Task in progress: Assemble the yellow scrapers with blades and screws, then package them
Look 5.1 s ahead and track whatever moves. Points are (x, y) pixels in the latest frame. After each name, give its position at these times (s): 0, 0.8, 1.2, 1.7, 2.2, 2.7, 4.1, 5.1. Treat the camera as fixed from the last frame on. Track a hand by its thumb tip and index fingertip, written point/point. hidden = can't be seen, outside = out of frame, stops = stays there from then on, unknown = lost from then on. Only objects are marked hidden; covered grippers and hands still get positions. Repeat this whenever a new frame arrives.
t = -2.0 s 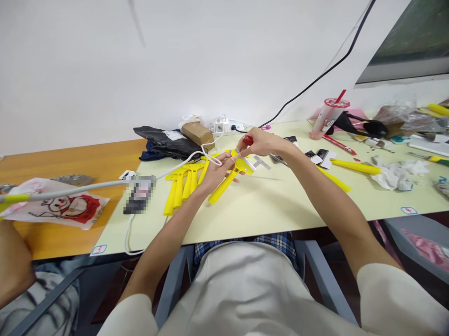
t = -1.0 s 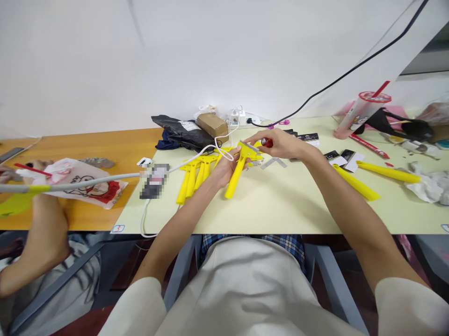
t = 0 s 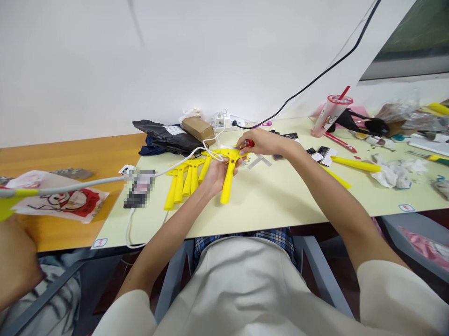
yellow scraper with blade: (230, 171) (230, 178) (231, 179) (231, 180) (231, 180) (231, 181) (231, 180) (227, 175)
red-handled screwdriver: (250, 144) (262, 109) (256, 123) (247, 125) (237, 125) (244, 128) (244, 125) (228, 117)
left hand: (231, 161)/(234, 156) (236, 162)/(238, 161) (238, 163)/(240, 163) (238, 163)/(240, 162) (237, 164)/(240, 162) (237, 164)/(239, 163) (238, 162)/(237, 164) (234, 155)/(235, 166)
right hand: (242, 153)/(237, 151) (261, 20)/(250, 98) (244, 62)/(244, 114) (231, 80)/(237, 118) (215, 116)/(224, 110) (230, 121)/(235, 110) (233, 128)/(232, 115) (230, 125)/(214, 106)

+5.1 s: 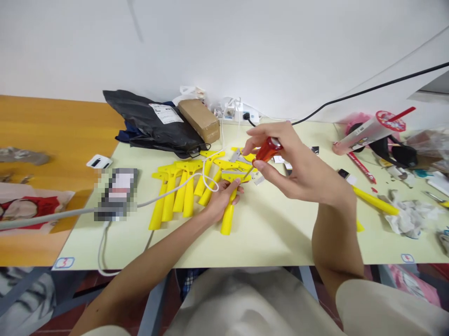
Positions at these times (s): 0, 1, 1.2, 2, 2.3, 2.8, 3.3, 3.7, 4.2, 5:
yellow scraper with blade: (232, 200) (233, 200) (233, 201) (242, 209) (260, 215) (261, 213) (259, 219) (242, 208) (258, 203) (234, 192)
red-handled screwdriver: (261, 158) (273, 166) (273, 174) outside (371, 165) (307, 189) (317, 180) (361, 194) (331, 153) (300, 163)
left hand: (245, 177)/(242, 186) (247, 177)/(239, 185) (247, 180)/(240, 183) (258, 196)/(251, 191) (281, 206)/(276, 204) (289, 217)/(268, 233) (280, 207)/(280, 206) (249, 170)/(250, 191) (277, 184)/(266, 188) (243, 180)/(240, 176)
right hand: (258, 166)/(242, 135) (266, 171)/(253, 143) (258, 189)/(256, 159) (344, 209)/(353, 169) (321, 169)/(328, 164) (283, 199)/(313, 201) (280, 186)/(313, 193) (311, 217)/(319, 196) (300, 161)/(317, 166) (299, 176)/(296, 159)

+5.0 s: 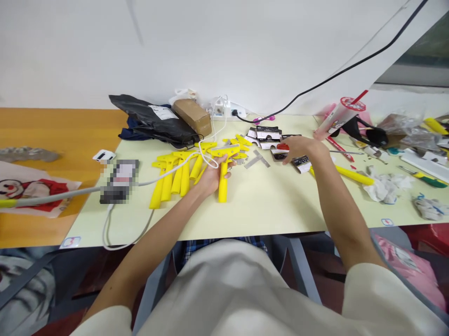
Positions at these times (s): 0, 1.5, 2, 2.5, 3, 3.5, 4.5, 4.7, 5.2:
yellow scraper with blade: (224, 170) (244, 63) (222, 82) (222, 107) (238, 130) (229, 146) (236, 120) (237, 121) (252, 119)
red-handled screwdriver: (283, 147) (279, 125) (256, 106) (263, 111) (272, 104) (270, 104) (303, 75) (302, 77) (313, 71)
black and white packaging card: (282, 156) (269, 133) (241, 125) (248, 133) (251, 136) (241, 143) (241, 89) (239, 87) (253, 82)
left hand: (230, 157)/(228, 156) (246, 33)/(240, 35) (219, 63)/(208, 57) (218, 105)/(204, 76) (249, 125)/(248, 111) (237, 140)/(231, 130) (247, 98)/(236, 82) (245, 94)/(235, 79) (257, 74)/(253, 96)
right hand: (283, 158)/(280, 145) (271, 137)/(275, 133) (239, 117)/(251, 122) (242, 124)/(261, 125) (245, 119)/(252, 122) (235, 107)/(249, 125) (268, 56)/(263, 89) (265, 63)/(268, 81) (273, 59)/(285, 74)

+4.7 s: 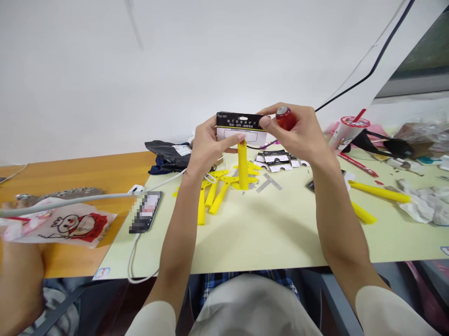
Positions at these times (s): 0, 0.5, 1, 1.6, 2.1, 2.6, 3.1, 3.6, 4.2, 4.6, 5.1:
yellow scraper with blade: (243, 154) (255, 150) (243, 169) (256, 181) (303, 190) (318, 201) stops
red-handled screwdriver: (286, 121) (295, 116) (298, 118) (305, 126) (320, 148) (310, 165) (258, 183) (263, 195) (258, 201) stops
black and white packaging card: (241, 130) (252, 124) (239, 132) (262, 146) (303, 166) (305, 181) stops
yellow scraper handle: (222, 193) (222, 193) (222, 193) (222, 193) (222, 193) (222, 193) (218, 185) (234, 200) stops
left hand: (246, 136)/(238, 125) (253, 121)/(254, 133) (242, 134)/(240, 140) (273, 158)/(275, 162) (302, 182)/(308, 190) (302, 213)/(304, 207) (228, 190)/(228, 182) (238, 184)/(234, 178) (227, 175)/(231, 178) (226, 176)/(234, 173) (229, 176)/(237, 179)
right hand: (257, 117)/(263, 123) (263, 112)/(276, 117) (262, 113)/(264, 109) (269, 144)/(277, 138) (312, 160)/(311, 158) (312, 172)/(310, 168) (251, 187)/(258, 180) (254, 195)/(259, 192) (244, 204)/(242, 204) (249, 183)/(247, 177) (251, 171)/(250, 173)

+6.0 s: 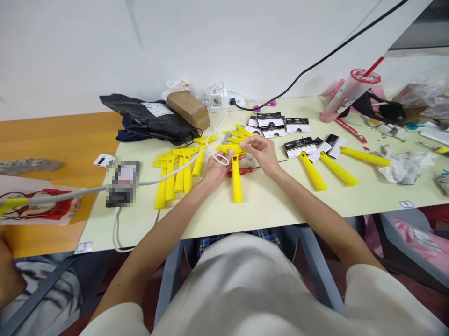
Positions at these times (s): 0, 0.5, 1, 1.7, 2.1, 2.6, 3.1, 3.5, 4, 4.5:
yellow scraper handle: (236, 171) (237, 170) (237, 172) (236, 174) (238, 175) (240, 178) (240, 179) stops
yellow clamp plate: (234, 147) (233, 147) (234, 150) (233, 149) (234, 152) (237, 155) stops
steel scraper blade: hidden hidden hidden (253, 152) (248, 141) (248, 144) (247, 146) (243, 150) (240, 153) (239, 154)
left hand: (236, 150)/(234, 151) (239, 152)/(238, 153) (237, 152)/(234, 152) (235, 154)/(230, 153) (238, 157)/(233, 155) (241, 160)/(241, 158) (241, 160)/(242, 158) (243, 161)/(244, 159) (246, 165)/(245, 163) (245, 164)/(243, 163)
right hand: (240, 144)/(245, 147) (241, 147)/(244, 151) (243, 142)/(245, 146) (252, 154)/(254, 153) (245, 142)/(252, 145) (243, 143)/(254, 149) (242, 146)/(253, 151) (239, 151)/(250, 154) (237, 152)/(241, 159) (235, 152)/(244, 165)

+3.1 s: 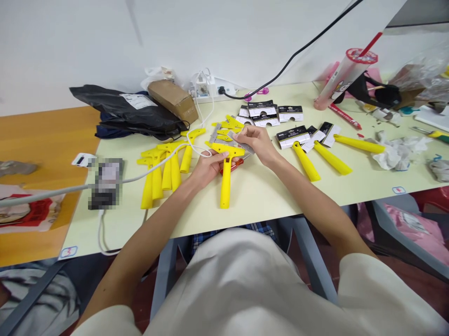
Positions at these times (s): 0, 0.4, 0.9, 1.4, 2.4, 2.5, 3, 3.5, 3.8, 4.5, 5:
yellow scraper handle: (227, 174) (227, 174) (229, 176) (228, 176) (226, 173) (226, 173) (226, 172) (225, 172) (212, 157) (216, 159) (218, 158)
yellow clamp plate: (227, 149) (227, 151) (228, 153) (225, 151) (226, 149) (226, 149) (226, 150) (224, 148) (204, 133) (208, 136) (210, 136)
steel scraper blade: (235, 137) (231, 142) (228, 146) (226, 146) (226, 144) (226, 144) (225, 144) (223, 142) (200, 128) (203, 131) (206, 131)
left hand: (230, 153)/(232, 150) (232, 154)/(233, 151) (235, 158)/(235, 156) (234, 157)/(232, 156) (228, 147)/(228, 149) (229, 147)/(229, 149) (228, 148)/(229, 148) (226, 147)/(225, 148) (201, 131)/(205, 133) (206, 134)/(208, 133) (208, 135)/(209, 130)
right hand: (230, 137)/(242, 142) (226, 143)/(240, 146) (225, 144)/(230, 152) (221, 144)/(233, 158) (227, 138)/(231, 148) (228, 139)/(232, 149) (230, 145)/(231, 146) (229, 138)/(230, 146) (229, 146)/(230, 145) (226, 154)/(225, 153) (232, 145)/(231, 146)

